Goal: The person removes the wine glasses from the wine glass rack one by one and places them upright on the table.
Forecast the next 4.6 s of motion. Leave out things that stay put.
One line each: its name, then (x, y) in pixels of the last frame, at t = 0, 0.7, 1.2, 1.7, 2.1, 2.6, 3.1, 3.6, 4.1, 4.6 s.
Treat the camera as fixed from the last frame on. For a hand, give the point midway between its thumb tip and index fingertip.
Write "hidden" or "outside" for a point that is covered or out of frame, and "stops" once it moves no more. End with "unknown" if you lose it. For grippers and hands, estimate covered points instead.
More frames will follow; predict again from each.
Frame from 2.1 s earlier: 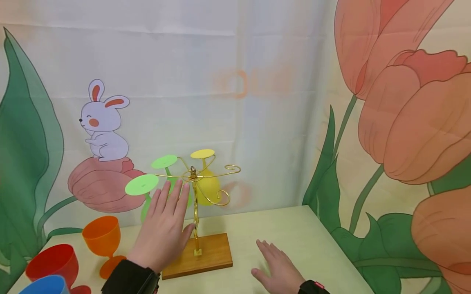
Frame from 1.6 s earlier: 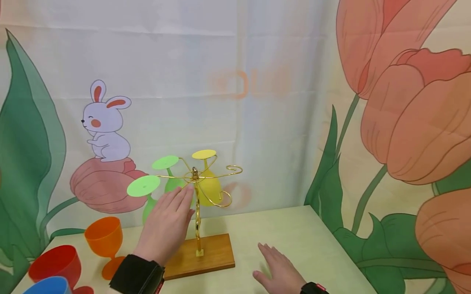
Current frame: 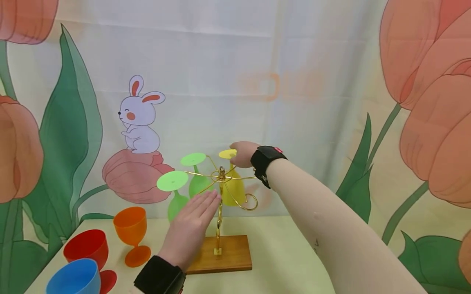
yellow plastic wine glass: (233, 181) (233, 183) (237, 184) (235, 185) (231, 177) (226, 170) (218, 166) (238, 169) (270, 175) (291, 216)
right hand: (226, 154) (232, 158) (235, 156) (225, 156) (219, 150) (221, 145) (228, 147) (238, 151) (270, 155) (289, 185)

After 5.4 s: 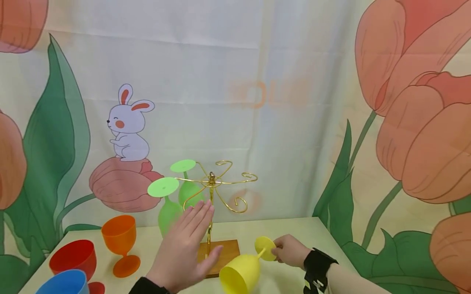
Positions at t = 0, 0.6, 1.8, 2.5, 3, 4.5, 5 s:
yellow plastic wine glass: (246, 268) (237, 268) (191, 266) (139, 255) (140, 253) (165, 257) (165, 257)
left hand: (215, 219) (232, 266) (182, 274) (146, 272) (143, 263) (193, 251) (203, 268)
right hand: (261, 240) (240, 265) (255, 245) (268, 236) unknown

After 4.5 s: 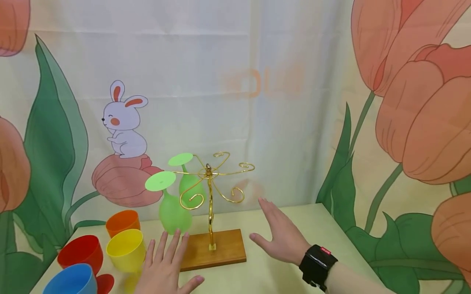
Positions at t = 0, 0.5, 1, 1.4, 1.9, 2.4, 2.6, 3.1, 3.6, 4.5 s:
green plastic wine glass: (171, 207) (171, 207) (171, 207) (171, 207) (171, 207) (171, 207) (171, 207) (175, 208) (176, 208) (190, 206)
left hand: (194, 242) (205, 258) (205, 262) (198, 250) (165, 209) (171, 183) (174, 183) (170, 182) (169, 179) (181, 175)
right hand: (248, 209) (226, 192) stops

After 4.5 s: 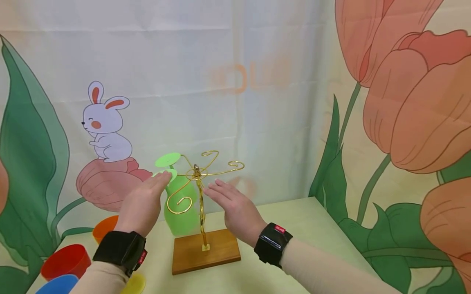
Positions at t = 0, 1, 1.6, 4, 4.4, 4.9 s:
green plastic wine glass: (179, 208) (156, 235) (183, 265) (213, 262) (258, 224) (295, 215)
left hand: (167, 178) (145, 202) (169, 224) (196, 267) (198, 259) (194, 261)
right hand: (215, 190) (214, 190) (215, 191) (224, 249) (258, 216) (287, 206)

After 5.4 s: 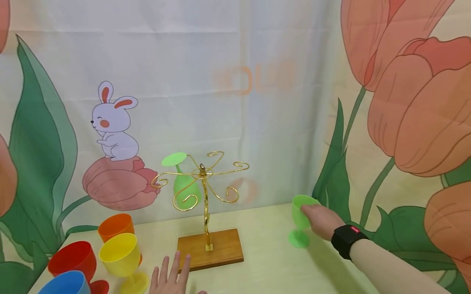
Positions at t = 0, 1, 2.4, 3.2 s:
right hand: (294, 208) (263, 199) (221, 188) unknown

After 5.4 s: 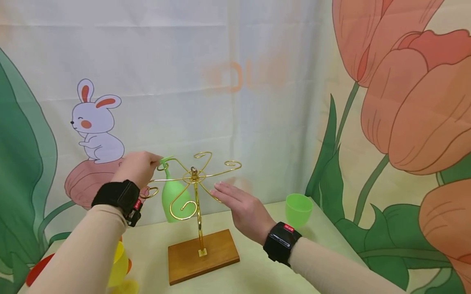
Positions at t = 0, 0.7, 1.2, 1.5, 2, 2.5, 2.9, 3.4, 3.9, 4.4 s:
green plastic wine glass: (174, 193) (178, 191) (164, 201) (154, 209) (154, 227) (162, 266) (184, 283) (216, 283) (211, 270) (210, 266)
left hand: (162, 163) (171, 164) (154, 169) (142, 177) (135, 193) (145, 219) (168, 241) (192, 266) (195, 272) (196, 274)
right hand: (219, 190) (219, 190) (218, 191) (217, 191) (217, 191) (222, 192) (240, 203) (228, 232) (214, 257) (213, 260)

